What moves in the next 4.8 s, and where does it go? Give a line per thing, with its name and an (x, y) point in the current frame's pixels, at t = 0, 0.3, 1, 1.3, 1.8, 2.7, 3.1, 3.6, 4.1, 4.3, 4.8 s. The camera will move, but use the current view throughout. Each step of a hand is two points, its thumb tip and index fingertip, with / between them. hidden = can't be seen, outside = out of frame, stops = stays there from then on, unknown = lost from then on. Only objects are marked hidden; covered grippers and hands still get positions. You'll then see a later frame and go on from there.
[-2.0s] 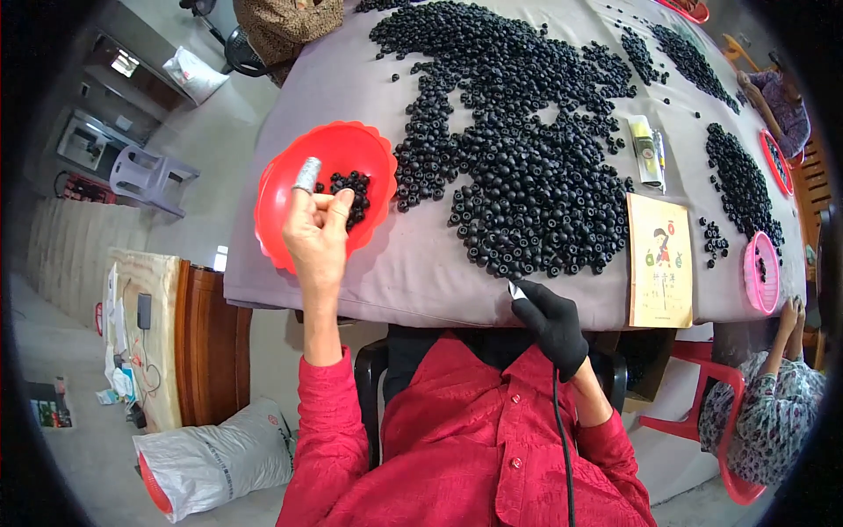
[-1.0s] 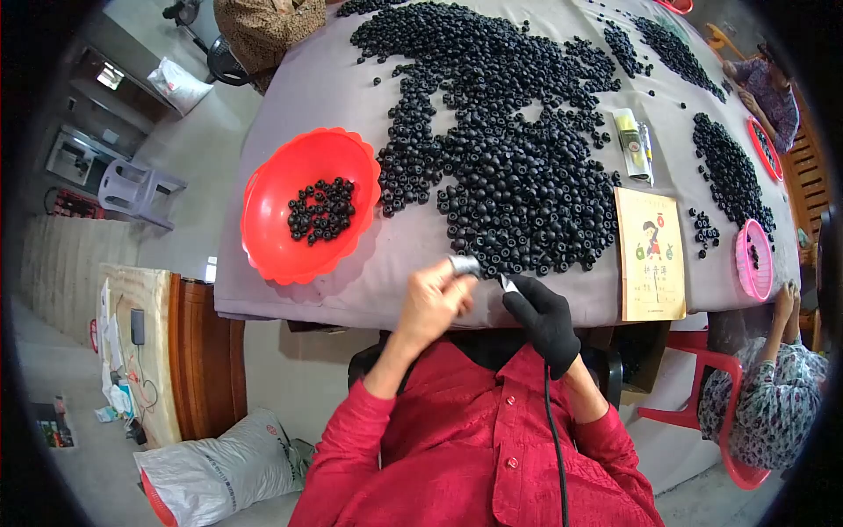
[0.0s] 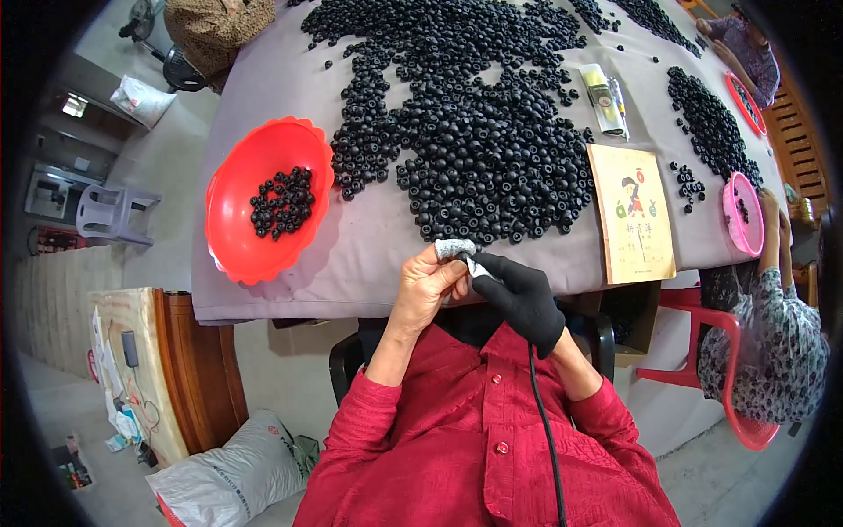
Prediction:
black bead: (462, 257) (461, 257) (460, 258) (458, 258) (460, 257) (418, 248) (346, 199) hidden hidden hidden hidden
black bead: hidden hidden hidden hidden hidden hidden hidden (403, 181) (459, 253) stops
left hand: (462, 262)/(469, 249) (462, 261)/(469, 248) (462, 260)/(471, 250) (461, 262)/(470, 252) (462, 260)/(469, 251) (407, 255)/(410, 234) (344, 208)/(338, 192) (404, 188)/(401, 176) (456, 257)/(460, 243) stops

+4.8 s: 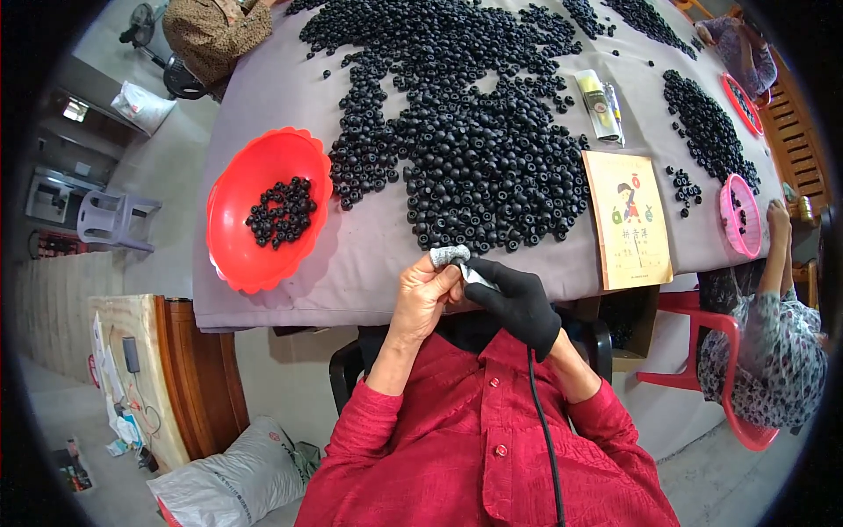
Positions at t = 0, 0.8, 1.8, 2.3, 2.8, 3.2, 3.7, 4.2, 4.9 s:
corded trimming knife: (474, 277) (469, 276) (470, 278) (469, 275) (481, 272) (478, 275) (490, 259) (489, 259) (528, 248)
black bead: hidden hidden hidden hidden hidden hidden (375, 202) (469, 274) (468, 279)
left hand: (457, 266)/(462, 253) (457, 269)/(464, 257) (457, 271)/(465, 259) (457, 269)/(466, 257) (301, 224)/(299, 224) (389, 197)/(378, 181) (384, 206)/(378, 202) (472, 285)/(474, 268) (467, 286)/(472, 268)
right hand: (474, 289)/(469, 266) (474, 288)/(467, 267) (474, 290)/(468, 270) (474, 285)/(468, 267) (482, 284)/(476, 266) (480, 286)/(475, 266) (490, 274)/(489, 258) (482, 274)/(483, 252) (524, 260)/(517, 246)

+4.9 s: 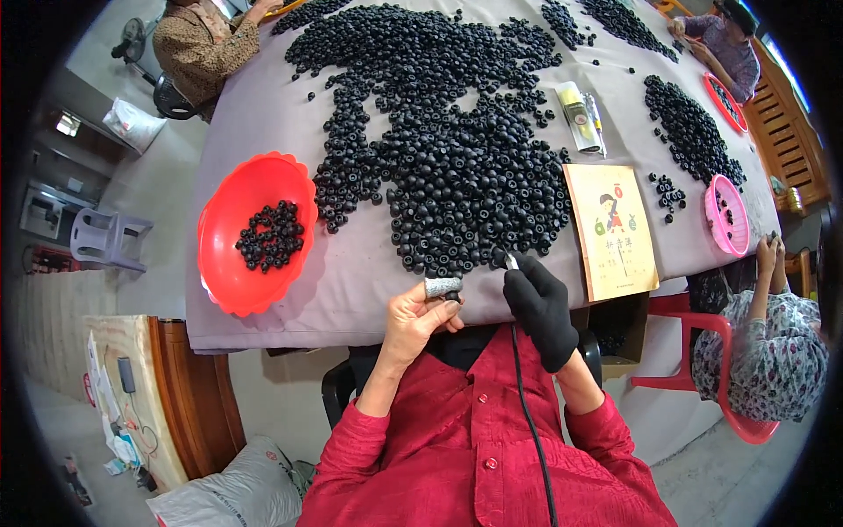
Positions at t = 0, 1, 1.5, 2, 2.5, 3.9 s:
corded trimming knife: (511, 263) (468, 290) (458, 294) stops
black bead: (453, 296) (444, 281) (441, 282) (441, 283) (439, 285) hidden
left hand: (453, 304)/(457, 286) (442, 285)/(447, 272) (442, 285)/(449, 272) (441, 287)/(448, 273) (440, 288)/(448, 275) (363, 243)/(351, 231)
right hand: (507, 276)/(501, 262) (472, 302)/(463, 284) (460, 306)/(455, 282) stops

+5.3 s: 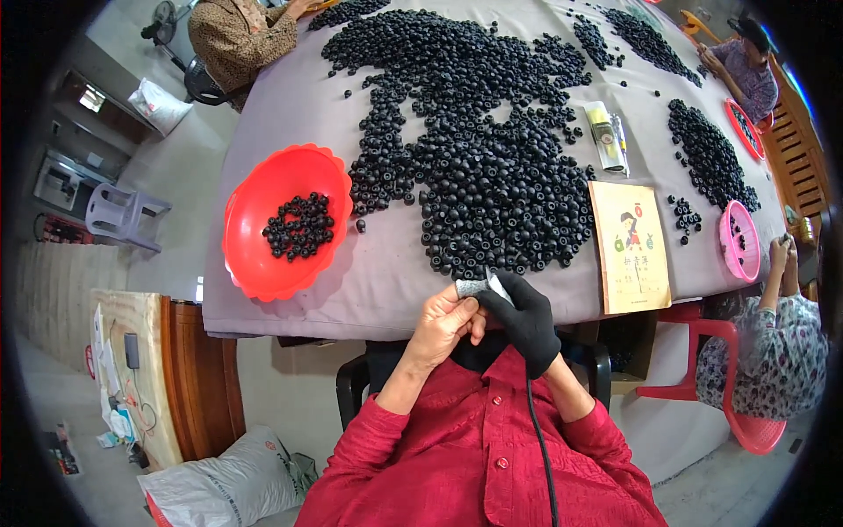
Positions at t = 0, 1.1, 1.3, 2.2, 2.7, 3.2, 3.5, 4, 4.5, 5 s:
corded trimming knife: (497, 286) (483, 300) (482, 299) (481, 299) (481, 299) (482, 299) (479, 297) (566, 253) (554, 261) (529, 273)
black bead: (477, 298) (470, 285) (470, 286) (468, 287) (468, 289) (468, 287) (466, 286) (329, 239) hidden hidden
black bead: (361, 225) (361, 225) (361, 225) (361, 225) (361, 225) (361, 225) (361, 225) (361, 225) (383, 237) (405, 248)
left hand: (472, 298)/(484, 292) (467, 289)/(476, 277) (467, 289)/(475, 277) (466, 290)/(476, 282) (466, 292)/(477, 282) (463, 290)/(474, 281) (463, 290)/(474, 280) (338, 247)/(331, 226) (377, 234)/(360, 221) (409, 254)/(403, 246)
right hand: (487, 296)/(489, 280) (485, 311)/(480, 290) (484, 310)/(480, 290) (484, 309)/(479, 292) (483, 308)/(477, 292) (485, 311)/(480, 293) (482, 308)/(476, 293) (576, 248)/(553, 245) (568, 253)/(539, 253) (535, 268)/(514, 271)

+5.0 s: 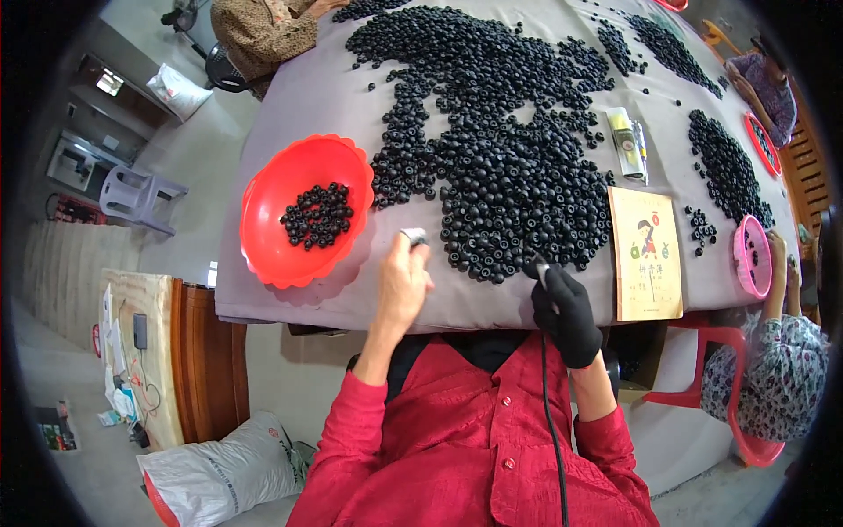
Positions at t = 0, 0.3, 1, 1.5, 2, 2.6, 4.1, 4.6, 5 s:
corded trimming knife: (543, 274) (505, 283) (494, 299) (492, 297) (490, 296) (490, 300) (493, 297) (500, 287) (497, 295)
black bead: (420, 244) (483, 280) (479, 285) (478, 285) (477, 284) (478, 285) hidden hidden hidden
black bead: hidden hidden hidden hidden hidden hidden (434, 186) (483, 274) (481, 281)
left hand: (424, 250)/(418, 242) (476, 277)/(484, 276) (478, 288)/(485, 276) unknown
right hand: (550, 270)/(528, 271) (507, 293)/(499, 285) (493, 311)/(491, 287) (494, 309)/(491, 287) (494, 308)/(489, 287) (495, 310)/(489, 289) (493, 310)/(492, 290) (501, 299)/(496, 283) (495, 306)/(493, 285)

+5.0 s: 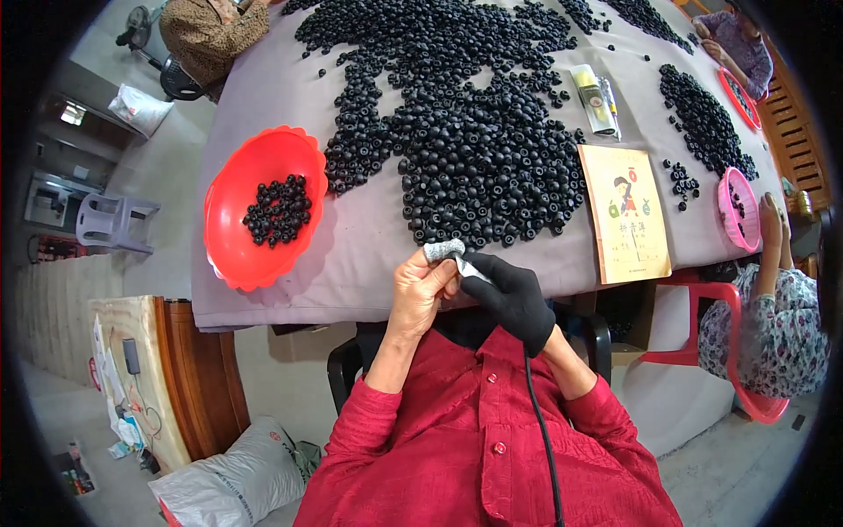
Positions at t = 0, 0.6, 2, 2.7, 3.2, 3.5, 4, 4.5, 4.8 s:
handful of black beads: hidden hidden hidden (344, 153) (363, 152) (374, 194) (382, 210) (386, 216) (404, 224)
left hand: (452, 259)/(457, 249) (448, 262)/(456, 248) (444, 267)/(451, 255) (387, 170)/(378, 149) (378, 145)/(365, 129) (396, 176)/(385, 152) (381, 193)/(362, 170) (385, 199)/(373, 176) (400, 218)/(398, 190)

